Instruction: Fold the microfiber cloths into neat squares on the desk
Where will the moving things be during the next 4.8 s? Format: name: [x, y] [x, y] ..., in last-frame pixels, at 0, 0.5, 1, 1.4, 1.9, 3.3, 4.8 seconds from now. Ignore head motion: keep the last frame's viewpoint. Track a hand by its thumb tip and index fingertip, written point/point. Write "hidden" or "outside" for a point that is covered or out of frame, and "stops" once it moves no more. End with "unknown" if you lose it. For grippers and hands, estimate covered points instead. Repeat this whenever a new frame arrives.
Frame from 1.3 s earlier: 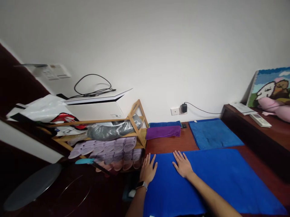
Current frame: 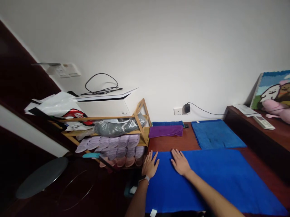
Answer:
left hand: [158, 160]/[157, 152] [157, 158]/[155, 151] [157, 157]/[155, 150] [164, 167]/[164, 158] [159, 185]/[160, 173] [160, 158]/[159, 150] [160, 157]/[159, 149]
right hand: [174, 159]/[173, 150] [233, 156]/[235, 150] [235, 155]/[237, 149] [199, 165]/[198, 155] [202, 179]/[201, 167] [232, 154]/[233, 148] [233, 153]/[234, 146]

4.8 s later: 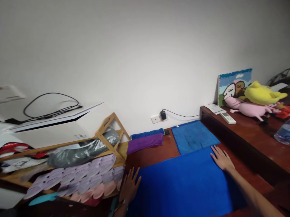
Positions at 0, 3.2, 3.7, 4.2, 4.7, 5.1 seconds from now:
royal blue microfiber cloth: [184, 184] outside outside outside outside hidden
left hand: [140, 178]/[138, 168] outside outside outside outside outside
right hand: [211, 155]/[212, 147] [128, 178]/[127, 177] [173, 191]/[178, 177] [221, 216]/[223, 192] outside/[245, 215] outside/[251, 215]

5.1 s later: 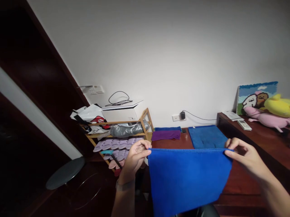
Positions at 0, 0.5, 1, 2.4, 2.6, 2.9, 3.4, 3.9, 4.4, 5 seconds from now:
royal blue microfiber cloth: [188, 179] [183, 148] [183, 155] [174, 161] [175, 160] [174, 159] [169, 150] [178, 144] [179, 159] [175, 160]
left hand: [151, 150]/[146, 148] [154, 154]/[149, 154] [149, 151]/[145, 151] [161, 149]/[162, 148] [161, 150]/[161, 148] [160, 149]/[160, 148] [155, 142]/[155, 139] [150, 133]/[150, 131] [162, 145]/[163, 144] [169, 155]/[168, 150]
right hand: [223, 149]/[230, 152] [216, 153]/[223, 156] [220, 154]/[227, 158] [183, 145]/[182, 142] unknown

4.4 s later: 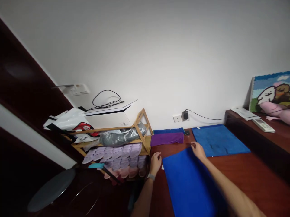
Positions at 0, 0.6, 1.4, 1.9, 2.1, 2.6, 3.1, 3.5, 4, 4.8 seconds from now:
royal blue microfiber cloth: [189, 184] [182, 180] [190, 191] [184, 189] stops
left hand: [163, 155]/[164, 153] [173, 166]/[171, 159] [182, 173]/[182, 162] [176, 166]/[176, 158] [163, 166]/[163, 158] [176, 165]/[174, 155] [190, 173]/[186, 163] [169, 176]/[165, 165] [200, 186]/[195, 170] [168, 191]/[162, 178]
right hand: [192, 145]/[190, 144] [188, 173]/[185, 162] [196, 167]/[198, 158] [194, 163]/[195, 155] [194, 162]/[195, 154] [197, 166]/[198, 158] [197, 166]/[198, 157] [198, 169]/[200, 160] [202, 183]/[201, 171] [205, 188]/[206, 175]

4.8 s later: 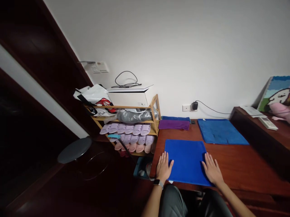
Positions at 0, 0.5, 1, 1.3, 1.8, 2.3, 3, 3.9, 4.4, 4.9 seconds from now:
left hand: [172, 162]/[168, 152] [207, 177]/[205, 162] [170, 172]/[166, 160] [169, 173]/[165, 161] [203, 161]/[199, 150] [172, 155]/[168, 147] [198, 149]/[195, 141] [171, 142]/[168, 137] [165, 182]/[166, 175] [162, 178]/[165, 181]
right hand: [203, 164]/[205, 156] [204, 171]/[203, 161] [204, 171]/[205, 161] [204, 165]/[206, 157] [203, 159]/[203, 152] [202, 159]/[203, 151] [199, 149]/[199, 142] [198, 147]/[199, 142] [213, 187]/[208, 178] [227, 192]/[216, 185]

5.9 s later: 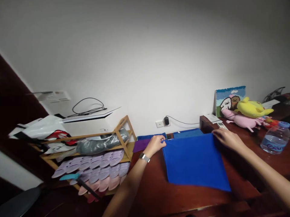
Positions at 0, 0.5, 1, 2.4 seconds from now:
royal blue microfiber cloth: [194, 160] [190, 130] [191, 138] [189, 142]
purple microfiber cloth: [141, 145] [141, 145] [141, 145] [153, 176]
left hand: [162, 143]/[165, 142] [175, 138]/[177, 138] [179, 155]/[182, 152] [146, 188]/[149, 185]
right hand: [214, 133]/[212, 133] [211, 131]/[210, 131] [213, 148]/[212, 147] [158, 203]/[153, 199]

